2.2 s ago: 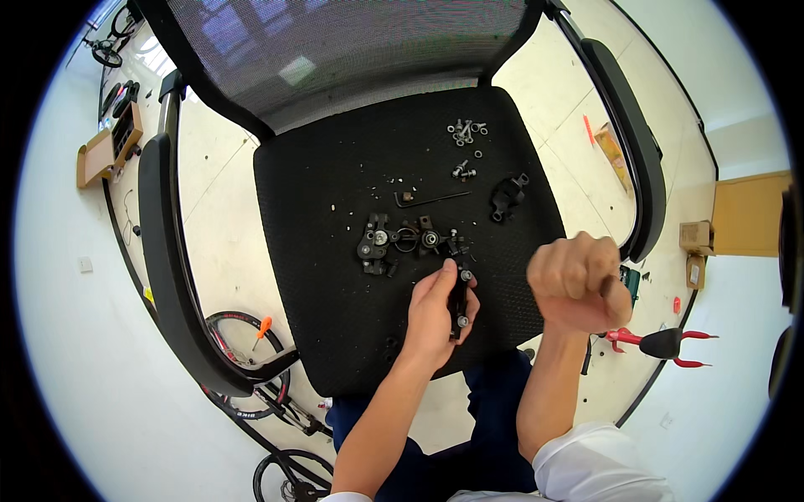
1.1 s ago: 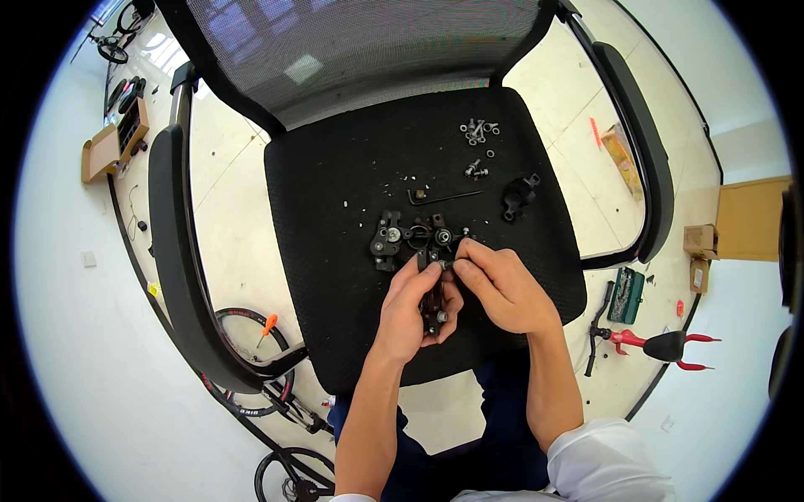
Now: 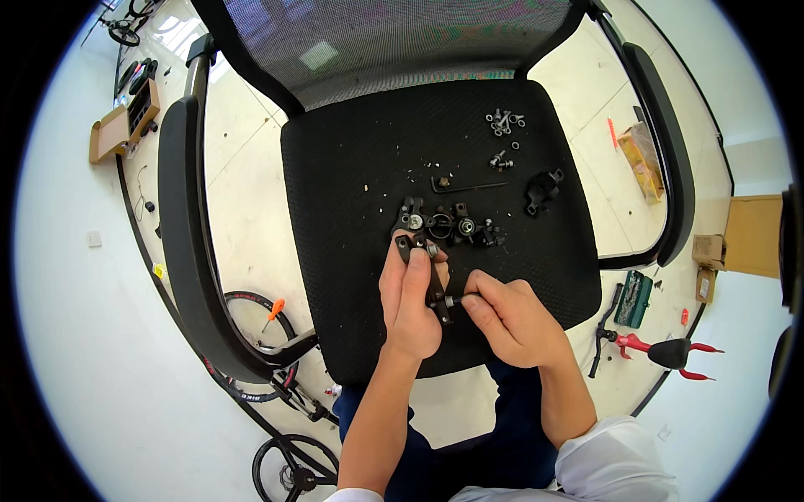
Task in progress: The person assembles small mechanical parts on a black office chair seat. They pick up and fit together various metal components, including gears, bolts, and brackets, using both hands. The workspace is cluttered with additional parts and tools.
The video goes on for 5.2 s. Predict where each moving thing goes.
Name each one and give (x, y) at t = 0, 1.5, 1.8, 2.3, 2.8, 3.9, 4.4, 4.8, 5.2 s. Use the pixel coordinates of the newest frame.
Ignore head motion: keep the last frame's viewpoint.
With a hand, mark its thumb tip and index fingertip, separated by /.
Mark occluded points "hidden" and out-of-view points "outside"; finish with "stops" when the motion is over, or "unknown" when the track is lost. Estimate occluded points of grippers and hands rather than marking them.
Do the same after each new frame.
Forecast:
black brake caliper bracket with silver bolts: (428, 279) (440, 269) (444, 265) (409, 270) (419, 265) (435, 249) (442, 254) (462, 254) (438, 255)
large hex key: (460, 300) (499, 299) (494, 314) (488, 321) (489, 321) (492, 337) (483, 331) (462, 351) (486, 311)
left hand: (413, 247)/(430, 258) (447, 253)/(450, 266) (446, 251)/(448, 264) (406, 259)/(418, 274) (424, 256)/(425, 269) (453, 247)/(449, 246) (460, 243)/(459, 264) (474, 249)/(474, 270) (460, 253)/(466, 260)
right hand: (467, 301)/(477, 310) (494, 276)/(517, 297) (468, 271)/(485, 300) (453, 275)/(461, 304) (456, 274)/(464, 302) (468, 269)/(465, 308) (505, 298)/(503, 284) (445, 378)/(462, 357) (465, 180)/(494, 248)

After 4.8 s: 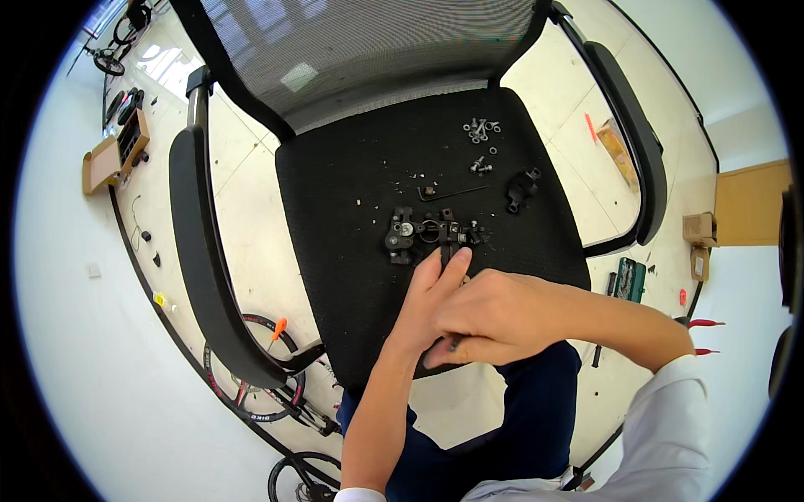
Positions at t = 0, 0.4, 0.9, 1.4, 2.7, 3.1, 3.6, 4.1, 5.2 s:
black brake caliper bracket with silver bolts: (450, 255) (428, 258) (453, 260) (446, 265) (436, 262) (445, 257) (454, 259) (452, 275) (439, 260)
large hex key: (457, 339) (475, 301) (492, 263) (480, 260) (451, 269) (480, 256) (490, 258) (466, 250) hidden
left hand: (460, 249)/(462, 268) (449, 254)/(455, 260) (468, 262)/(473, 260) (449, 252)/(453, 280) (425, 235)/(441, 266) (442, 248)/(452, 265) (454, 252)/(467, 264) (456, 253)/(459, 263) (457, 246)/(455, 248)
right hand: (444, 365)/(458, 345) (444, 186)/(476, 243) (503, 173)/(503, 216) (484, 255)/(484, 199) (447, 272)/(452, 273) (475, 221)/(489, 244) (477, 231)/(493, 250) (474, 248)/(485, 267) (463, 235)/(461, 249)

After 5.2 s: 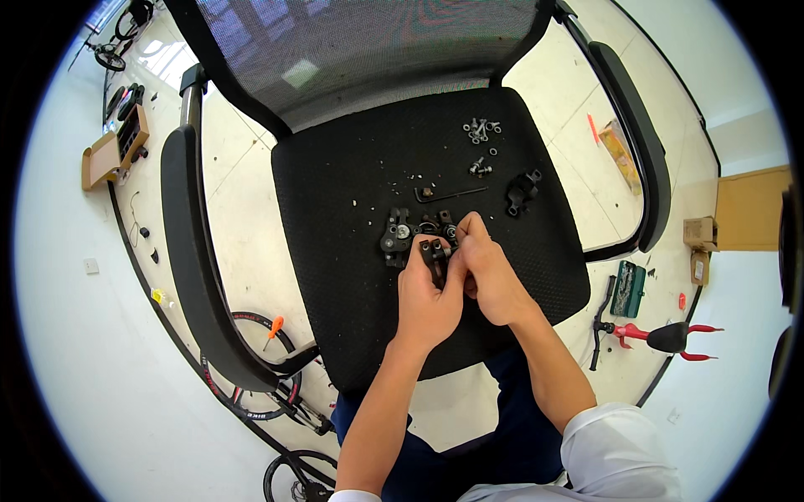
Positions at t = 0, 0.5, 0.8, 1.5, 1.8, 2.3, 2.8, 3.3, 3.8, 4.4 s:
black brake caliper bracket with silver bolts: (436, 264) (426, 260) (420, 260) (441, 257) (460, 273) (446, 276) (441, 288) (421, 272) (418, 250) (449, 267)
large hex key: hidden hidden hidden (494, 293) (484, 324) (472, 265) (484, 229) (464, 233) (461, 252) (470, 314)
left hand: (454, 250)/(452, 251) (441, 238)/(439, 245) (434, 243)/(427, 247) (460, 248)/(461, 247) (479, 259)/(479, 270) (475, 275)/(470, 268) (441, 257)/(461, 282) (427, 247)/(442, 263) (429, 239)/(419, 240) (465, 249)/(468, 259)
right hand: (460, 239)/(458, 252) (454, 228)/(449, 265) (447, 230)/(435, 268) (494, 263)/(481, 285) (474, 362)/(479, 340) (428, 145)/(478, 191) (476, 185)/(488, 140) (457, 230)/(473, 221) (448, 249)/(459, 309) (482, 339)/(477, 306)

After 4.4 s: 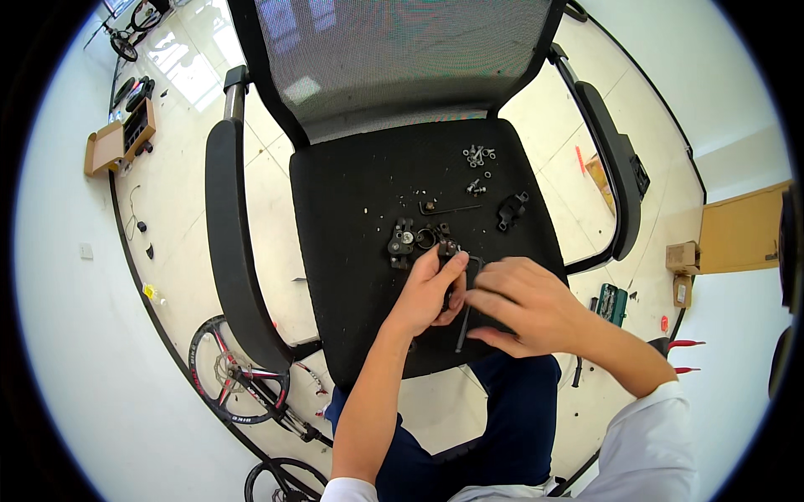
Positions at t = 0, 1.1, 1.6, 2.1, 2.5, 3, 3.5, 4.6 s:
black brake caliper bracket with silver bolts: (448, 270) (435, 274) (444, 276) (451, 277) (436, 284) hidden hidden (431, 270)
large hex key: (469, 305) (481, 261) (486, 262) (490, 257) (475, 277) hidden hidden (460, 229)
left hand: (463, 254)/(465, 264) (432, 242)/(443, 263) (441, 244)/(452, 263) (447, 250)/(461, 257) (430, 239)/(451, 243) (448, 238)/(461, 259) (440, 239)/(446, 260) (438, 256)/(436, 258)
right hand: (478, 328)/(474, 297) (497, 202)/(498, 236) (493, 200)/(492, 237) (490, 206)/(487, 246) (460, 224)/(464, 264) (479, 215)/(480, 261) (481, 211)/(484, 253) (455, 215)/(448, 225)

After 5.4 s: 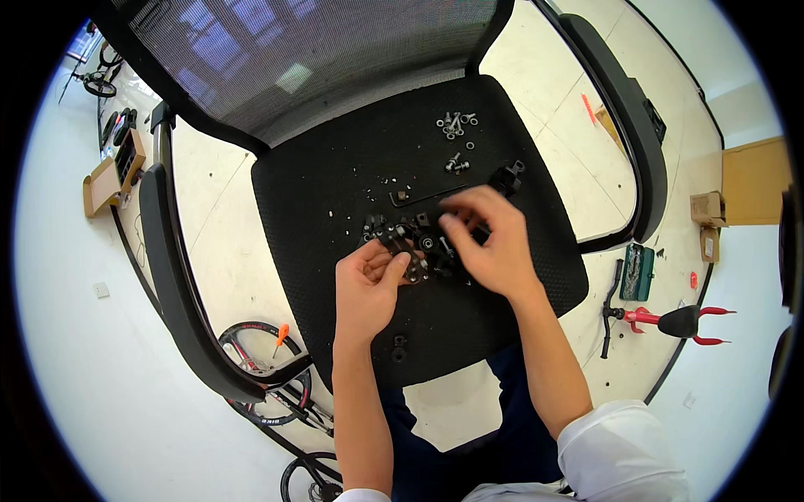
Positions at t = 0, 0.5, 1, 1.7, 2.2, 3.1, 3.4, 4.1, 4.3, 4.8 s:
black brake caliper bracket with silver bolts: (404, 255) (417, 248) (408, 240) (403, 242) (425, 226) (421, 230) (415, 233) (405, 228) (402, 232) (387, 250)
left hand: (406, 255)/(412, 240) (418, 256)/(419, 250) (408, 249)/(406, 233) (405, 257)/(403, 238) (417, 257)/(409, 238) (392, 247)/(397, 233) (387, 243)/(383, 226) (379, 245)/(366, 227) (372, 241)/(360, 225) (373, 238)/(384, 235)
right hand: (448, 218)/(450, 206) (417, 244)/(424, 239) (420, 248)/(426, 245) (418, 246)/(420, 239) (426, 228)/(416, 219) (449, 210)/(437, 201) (442, 215)/(431, 210) (445, 214)/(436, 208) (441, 236)/(438, 221) (463, 217)/(470, 207)

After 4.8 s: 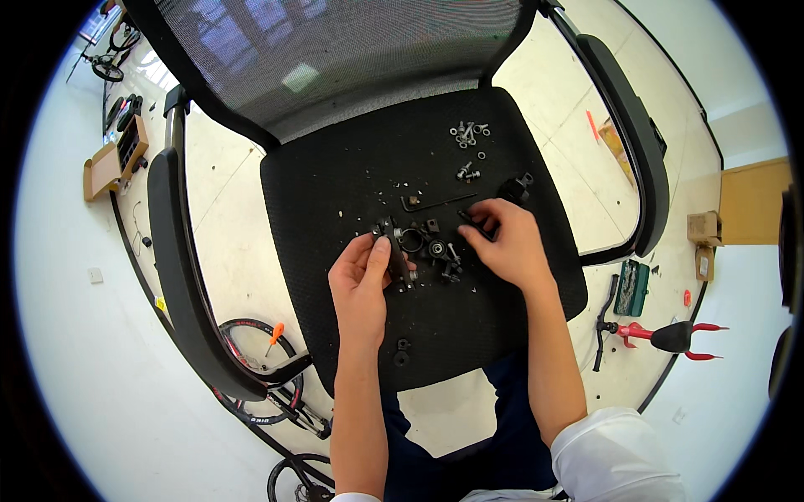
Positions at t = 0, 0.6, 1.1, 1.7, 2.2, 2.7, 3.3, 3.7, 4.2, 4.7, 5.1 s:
black brake caliper bracket with silver bolts: (396, 254) (409, 268) (451, 287) (453, 275) (456, 276) (462, 278) (451, 274) (461, 278) (402, 275) (334, 269) hidden
large hex key: (487, 235) (499, 233) (491, 235) (492, 234) (491, 236) (492, 237) (491, 234) (499, 223) (434, 308) (389, 268) hidden
left hand: (383, 241)/(393, 238) (403, 250)/(407, 256) (449, 267)/(457, 273) (458, 265)/(462, 265) (460, 268)/(463, 276) (469, 279)/(462, 270) (461, 267)/(463, 275) (449, 253)/(465, 281) (416, 258)/(434, 277) (308, 245)/(346, 266) (375, 242)/(400, 270)
right hand: (470, 226)/(476, 216) (506, 179)/(494, 186) (493, 180)/(477, 183) (492, 181)/(476, 184) (491, 182)/(474, 186) (494, 183)/(479, 188) (495, 180)/(478, 186) (481, 192)/(485, 215) (403, 321)/(427, 308) (435, 281)/(427, 263) (356, 309)/(345, 302)

